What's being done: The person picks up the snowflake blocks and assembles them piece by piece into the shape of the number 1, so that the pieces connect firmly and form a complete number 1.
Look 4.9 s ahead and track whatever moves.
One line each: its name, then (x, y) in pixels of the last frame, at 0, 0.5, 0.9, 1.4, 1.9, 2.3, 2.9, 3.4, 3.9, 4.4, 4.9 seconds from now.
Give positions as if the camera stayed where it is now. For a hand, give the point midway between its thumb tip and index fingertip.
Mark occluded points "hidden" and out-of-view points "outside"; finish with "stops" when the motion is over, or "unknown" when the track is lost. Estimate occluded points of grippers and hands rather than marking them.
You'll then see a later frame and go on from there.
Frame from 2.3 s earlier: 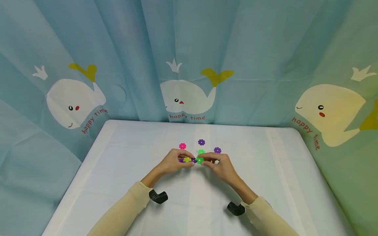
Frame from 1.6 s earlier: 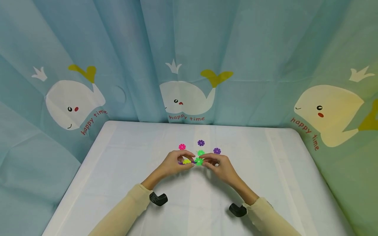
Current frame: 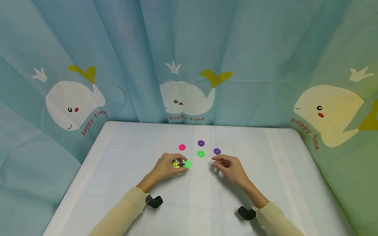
chain of joined snowflake blocks: (177, 165) (174, 164) (174, 164) (175, 165) (175, 164) (175, 164) (178, 160) (179, 159) (181, 158) stops
green snowflake block: (187, 164) (185, 164) (184, 164) (186, 164) (186, 164) (186, 164) (188, 160) (190, 159) (192, 158) (194, 158) (195, 160)
purple snowflake block: (217, 151) (217, 151) (217, 151) (217, 152) (217, 152) (217, 152) (219, 153) (223, 152) (218, 155) (208, 158) (202, 160)
left hand: (195, 166) (192, 166) (191, 166) (193, 166) (193, 166) (193, 166) (196, 162) (197, 161) (199, 160) stops
right hand: (220, 162) (225, 152) (225, 151) (225, 152) (224, 153) (225, 153) (227, 153) (230, 153) (225, 156) (215, 158) (210, 161)

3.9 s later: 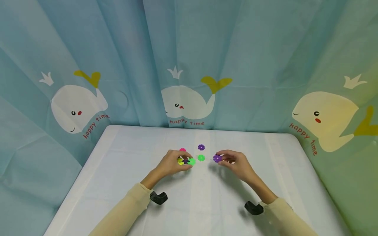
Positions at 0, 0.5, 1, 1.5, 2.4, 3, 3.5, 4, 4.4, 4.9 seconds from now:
chain of joined snowflake blocks: (181, 161) (183, 160) (184, 162) (184, 164) (184, 165) (183, 165) (183, 166) stops
green snowflake block: (192, 161) (194, 161) (195, 162) (194, 165) (194, 167) (194, 167) (193, 167) (192, 169) (190, 169) (189, 170)
purple snowflake block: (217, 158) (208, 160) (202, 162) (201, 164) (200, 167) (199, 166) (199, 166) (197, 168) (196, 169) (195, 170)
left hand: (199, 163) (201, 163) (202, 164) (201, 166) (202, 169) (201, 169) (201, 166) (202, 169) stops
right hand: (225, 159) (215, 161) (210, 163) (208, 166) (207, 168) (207, 166) (208, 167) (207, 169) stops

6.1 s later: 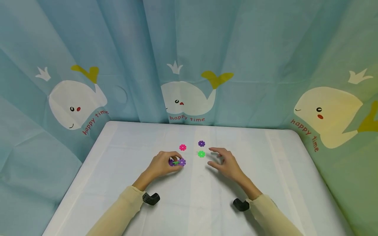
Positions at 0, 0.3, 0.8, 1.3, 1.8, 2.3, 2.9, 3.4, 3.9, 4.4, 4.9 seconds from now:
chain of joined snowflake blocks: (172, 162) (171, 163) (172, 162) (172, 163) (173, 163) (173, 163) (174, 161) (176, 161) (178, 161) (181, 159) (183, 158)
green snowflake block: (177, 163) (176, 164) (176, 163) (177, 163) (178, 163) (177, 163) (178, 162) (180, 161) (183, 161) (185, 160) (188, 158)
purple snowflake block: (182, 162) (182, 163) (182, 162) (182, 162) (183, 162) (183, 163) (184, 161) (185, 161) (189, 160) (192, 159) (194, 158)
green snowflake block: (201, 154) (201, 154) (201, 154) (202, 154) (202, 154) (203, 155) (209, 156) (215, 154) (213, 157) (207, 157) (203, 158)
left hand: (189, 164) (189, 164) (189, 164) (189, 163) (191, 164) (190, 164) (192, 163) (193, 163) (196, 162) (199, 161) (202, 160)
right hand: (216, 156) (212, 154) (209, 154) (209, 155) (209, 156) (210, 156) (217, 156) (222, 155) (220, 158) (215, 158) (210, 159)

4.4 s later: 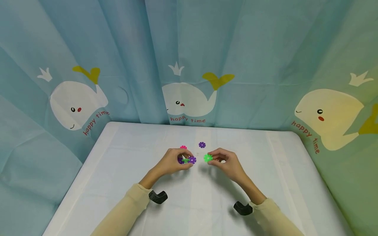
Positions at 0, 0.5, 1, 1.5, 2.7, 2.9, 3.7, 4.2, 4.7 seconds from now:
chain of joined snowflake blocks: (181, 160) (184, 159) (184, 161) (184, 162) (184, 162) (184, 163) (182, 165) (178, 166) (170, 165)
green snowflake block: (186, 161) (189, 159) (189, 161) (188, 162) (188, 163) (187, 163) (185, 165) (182, 167) (172, 165)
purple snowflake block: (193, 160) (195, 159) (195, 161) (194, 162) (194, 163) (194, 162) (191, 166) (187, 167) (177, 165)
green snowflake block: (208, 158) (203, 159) (202, 162) (201, 162) (200, 162) (200, 162) (197, 165) (192, 167) (182, 164)
left hand: (200, 162) (202, 161) (203, 163) (202, 164) (203, 165) (203, 165) (202, 166) (200, 169) (190, 166)
right hand: (215, 159) (210, 160) (210, 162) (209, 162) (209, 162) (210, 162) (207, 165) (203, 167) (206, 162)

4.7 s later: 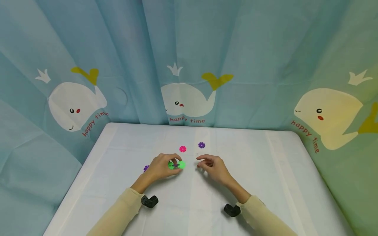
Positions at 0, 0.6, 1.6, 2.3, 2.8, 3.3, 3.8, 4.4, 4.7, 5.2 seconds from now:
chain of joined snowflake blocks: (169, 165) (161, 166) (162, 164) (165, 159) (170, 153) (174, 150) (176, 150) stops
green snowflake block: (171, 165) (163, 166) (164, 164) (167, 159) (172, 153) (176, 150) (178, 150) stops
purple snowflake block: (176, 165) (168, 165) (169, 164) (173, 159) (177, 153) (181, 150) stops
green snowflake block: (181, 165) (173, 165) (174, 163) (179, 159) (183, 152) (186, 150) (189, 150) stops
purple snowflake block: (201, 145) (201, 145) (201, 145) (203, 148) (209, 146) (206, 148) (198, 149) stops
left hand: (189, 167) (181, 166) (181, 164) (186, 160) (190, 154) (194, 151) (196, 151) stops
right hand: (205, 162) (208, 148) (208, 146) (210, 149) (217, 147) (214, 149) (205, 149) stops

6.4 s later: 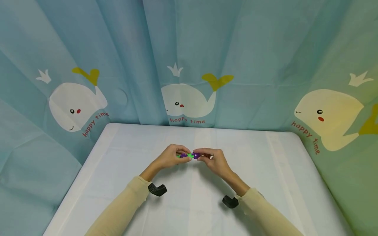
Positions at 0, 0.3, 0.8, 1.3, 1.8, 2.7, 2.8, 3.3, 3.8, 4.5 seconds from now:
chain of joined snowflake blocks: (178, 156) (178, 155) (178, 158) (176, 160) (165, 162) (159, 160) (158, 160) (159, 159) (161, 158) (169, 155)
purple snowflake block: (184, 155) (183, 155) (181, 157) (178, 160) (167, 162) (160, 160) (160, 160) (160, 159) (162, 158) (170, 155)
green snowflake block: (190, 156) (190, 155) (187, 158) (184, 161) (173, 162) (166, 161) (166, 160) (166, 159) (167, 158) (175, 155)
purple snowflake block: (196, 155) (195, 154) (193, 156) (190, 160) (178, 162) (172, 161) (171, 160) (172, 159) (173, 157) (181, 154)
pink snowflake block: (183, 149) (183, 149) (183, 149) (183, 149) (183, 149) (183, 150) (183, 150) (184, 151) (188, 150) (204, 148)
left hand: (198, 158) (198, 157) (197, 158) (196, 161) (185, 164) (178, 162) (178, 161) (179, 160) (180, 159) (188, 156)
right hand: (203, 156) (203, 154) (201, 157) (199, 160) (201, 157) (191, 150) (190, 150) (191, 152) (194, 152) (212, 149)

